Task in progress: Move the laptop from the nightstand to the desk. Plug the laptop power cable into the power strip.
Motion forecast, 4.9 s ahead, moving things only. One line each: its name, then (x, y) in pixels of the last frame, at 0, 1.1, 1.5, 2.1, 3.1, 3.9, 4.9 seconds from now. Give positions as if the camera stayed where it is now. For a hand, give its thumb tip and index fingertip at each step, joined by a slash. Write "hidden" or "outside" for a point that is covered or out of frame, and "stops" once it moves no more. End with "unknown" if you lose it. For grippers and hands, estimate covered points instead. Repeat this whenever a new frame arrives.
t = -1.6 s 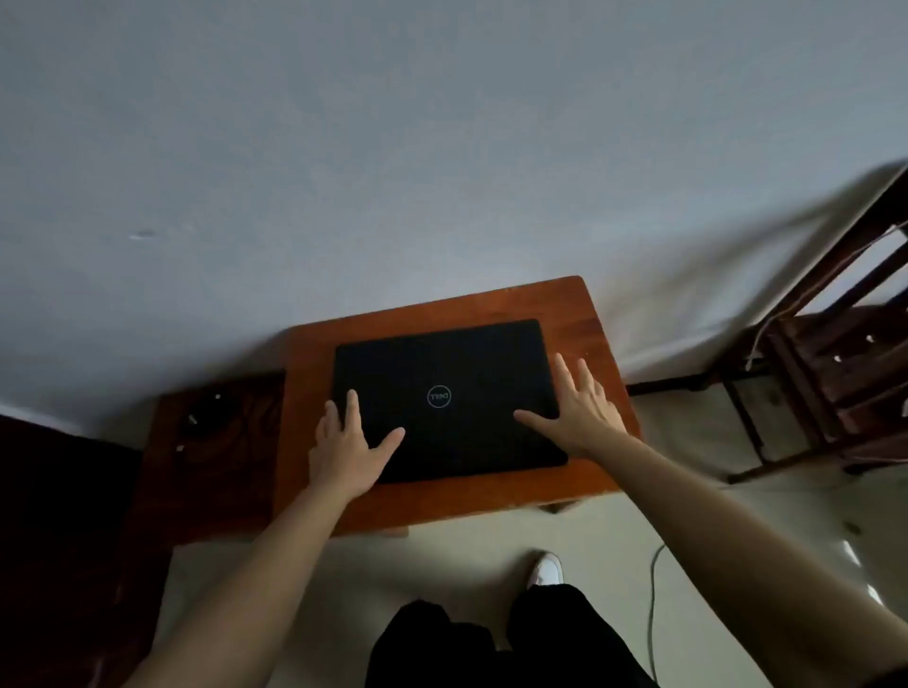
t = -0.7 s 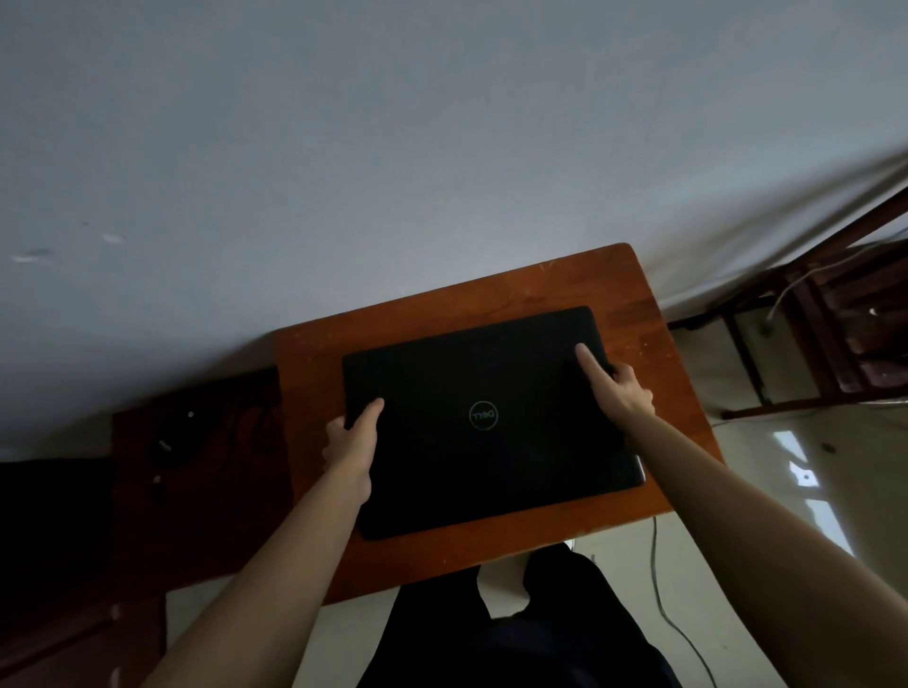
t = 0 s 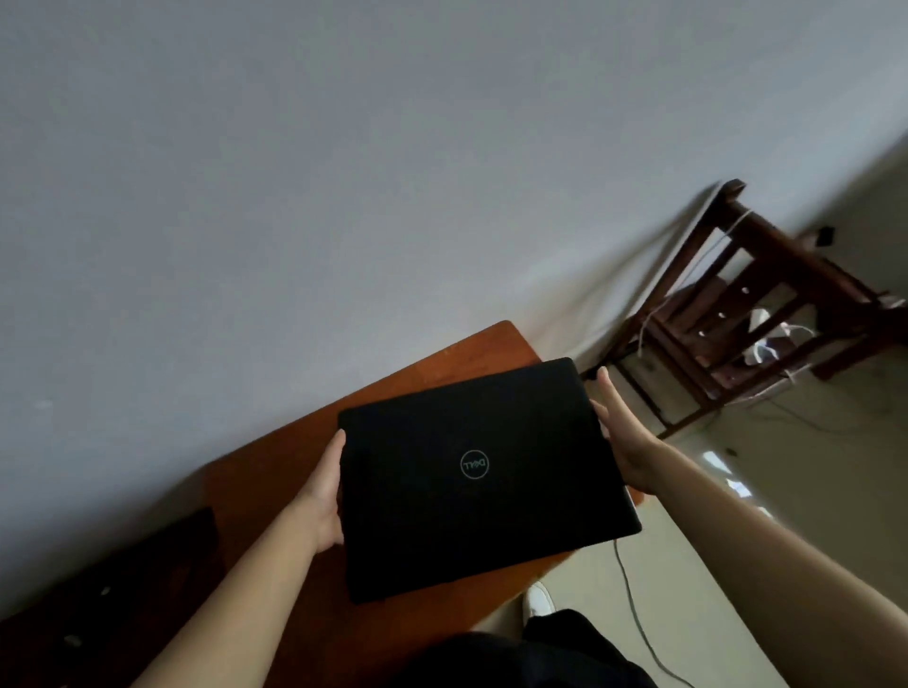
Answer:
black Dell laptop: (475, 467) outside outside outside outside outside outside
left hand: (350, 423)/(369, 462) outside outside outside outside outside outside
right hand: (599, 368)/(556, 394) outside outside outside outside outside outside

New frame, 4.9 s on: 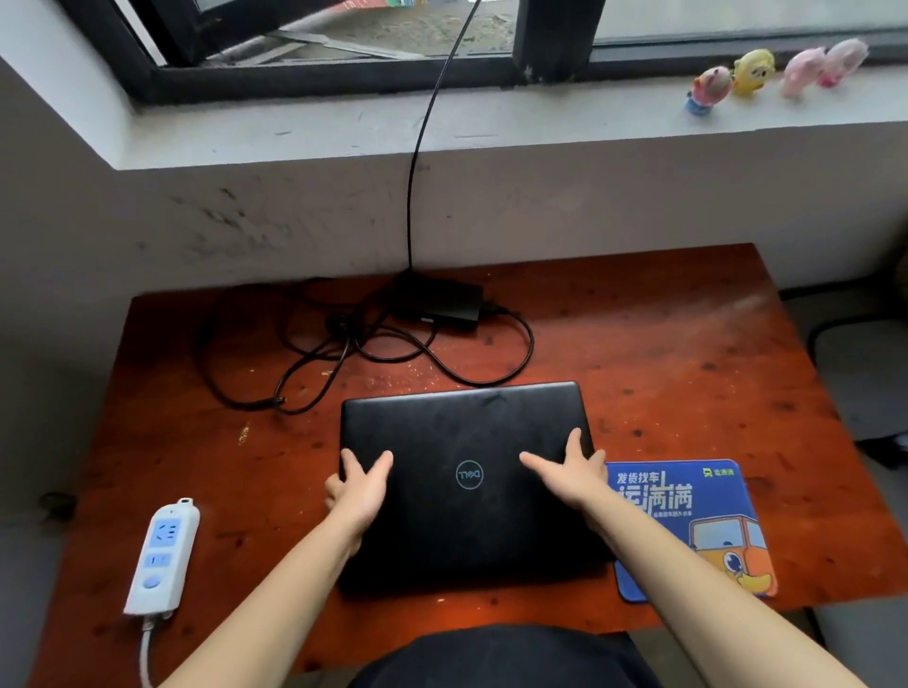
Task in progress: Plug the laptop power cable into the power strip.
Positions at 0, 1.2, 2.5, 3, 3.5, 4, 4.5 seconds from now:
black laptop power cable with adapter: (369, 333) (363, 338) (366, 335) (368, 330) (356, 333) (351, 336) (317, 362)
left hand: (386, 451)/(344, 449) (257, 443)/(260, 417) (321, 426)/(323, 415) (324, 426)/(329, 414) (326, 420)/(326, 406) (264, 451)/(247, 435) (205, 556)/(134, 547)
right hand: (523, 450)/(581, 428) (366, 485)/(388, 423) (365, 485)/(387, 419) (364, 488)/(388, 425) (366, 493)/(391, 431) (358, 385)/(391, 353) (272, 367)/(264, 353)

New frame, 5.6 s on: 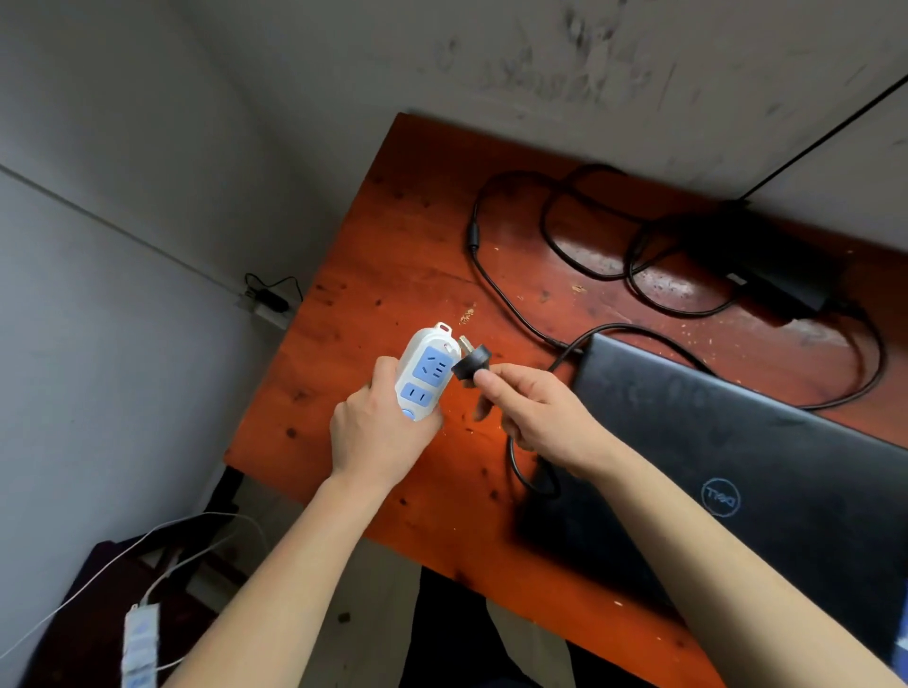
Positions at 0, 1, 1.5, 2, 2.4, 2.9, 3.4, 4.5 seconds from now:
black laptop power cable with adapter: (624, 291) (615, 285) (615, 282) (617, 280) (615, 275) (615, 276) (614, 276) (606, 245)
white power strip: (423, 376) (409, 365) (409, 362) (416, 371) (396, 332) (368, 331) (368, 330) (330, 325)
left hand: (441, 406)/(399, 382) (412, 407)/(382, 372) (411, 409)/(382, 376) (423, 404)/(395, 382) (406, 360)/(378, 331) (386, 358)/(350, 335) (384, 362)/(348, 338) (354, 356)/(312, 332)
right hand: (481, 370)/(466, 391) (441, 384)/(462, 387) (437, 378)/(467, 386) (455, 369)/(480, 381) (471, 350)/(483, 328) (538, 374)/(577, 399) (520, 333)/(524, 351) (524, 279)/(511, 287)

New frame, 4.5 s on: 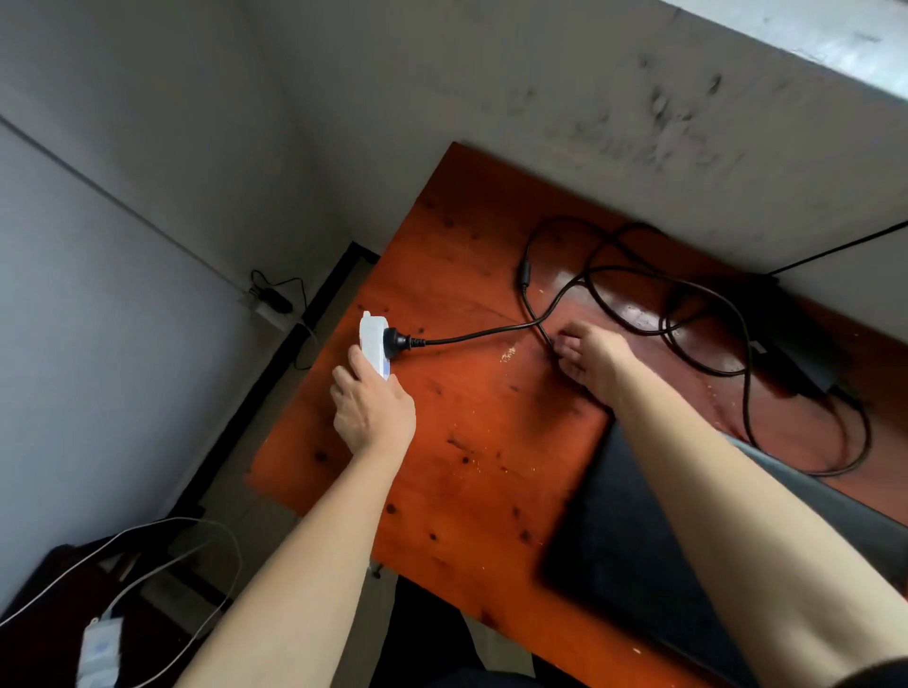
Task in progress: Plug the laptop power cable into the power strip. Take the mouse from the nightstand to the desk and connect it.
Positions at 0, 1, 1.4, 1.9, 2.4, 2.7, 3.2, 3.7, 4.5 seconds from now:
black laptop power cable with adapter: (653, 305) outside stops
left hand: (393, 382)/(354, 354) outside unknown
right hand: (568, 325)/(554, 331) (506, 495)/(504, 416) outside unknown

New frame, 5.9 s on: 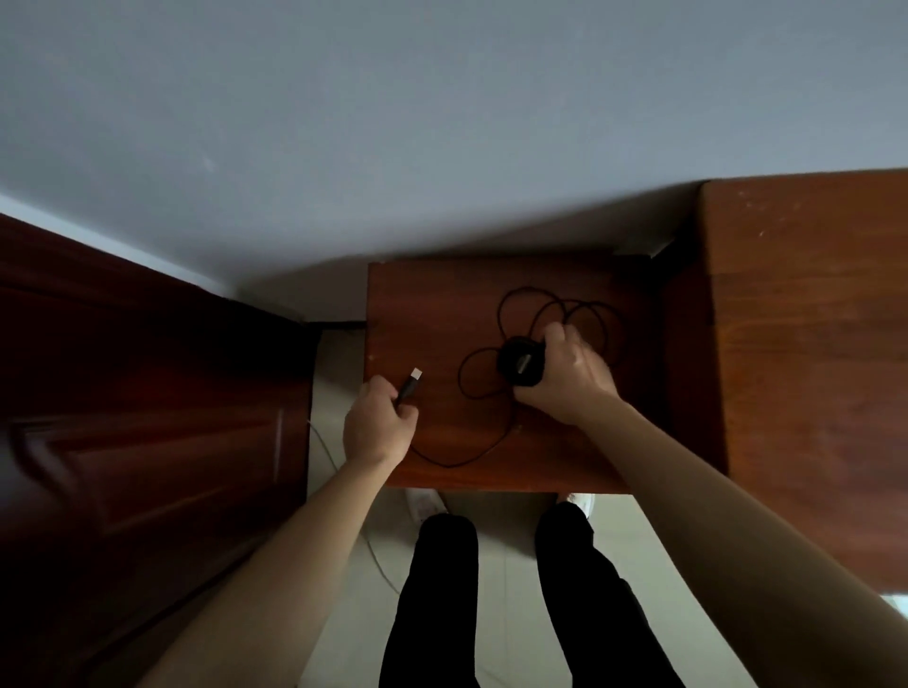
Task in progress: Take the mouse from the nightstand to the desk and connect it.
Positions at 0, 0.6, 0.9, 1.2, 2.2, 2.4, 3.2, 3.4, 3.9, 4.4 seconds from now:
black wired mouse: (522, 362) outside outside hidden hidden hidden hidden hidden hidden hidden
left hand: (408, 403)/(399, 399) (458, 185)/(451, 142) (882, 372)/outside unknown
right hand: (516, 391)/(543, 346) outside outside unknown

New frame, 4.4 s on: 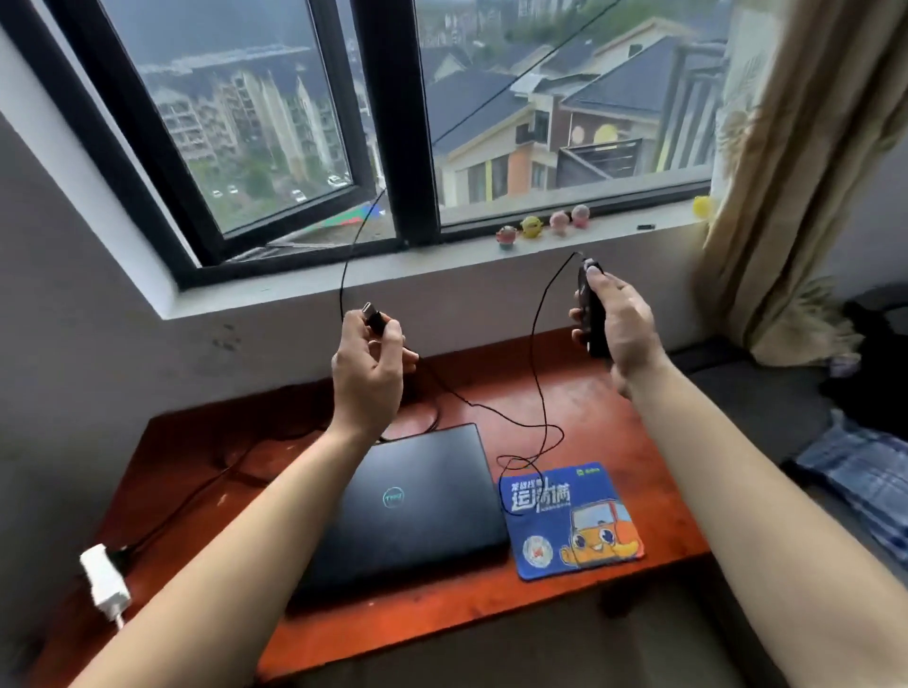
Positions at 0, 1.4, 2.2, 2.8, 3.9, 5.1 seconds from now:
black wired mouse: (593, 309) (556, 502) (563, 507) stops
left hand: (390, 321)/(386, 331) (429, 486)/(433, 479) (332, 496)/(338, 485) (230, 507)/(233, 494) (242, 513)/(249, 520) (272, 543)/(277, 533)
right hand: (588, 269)/(586, 279) (530, 495)/(569, 482) (398, 446)/(397, 460) (303, 417)/(299, 420) (302, 440)/(309, 443) (315, 519)/(324, 489)

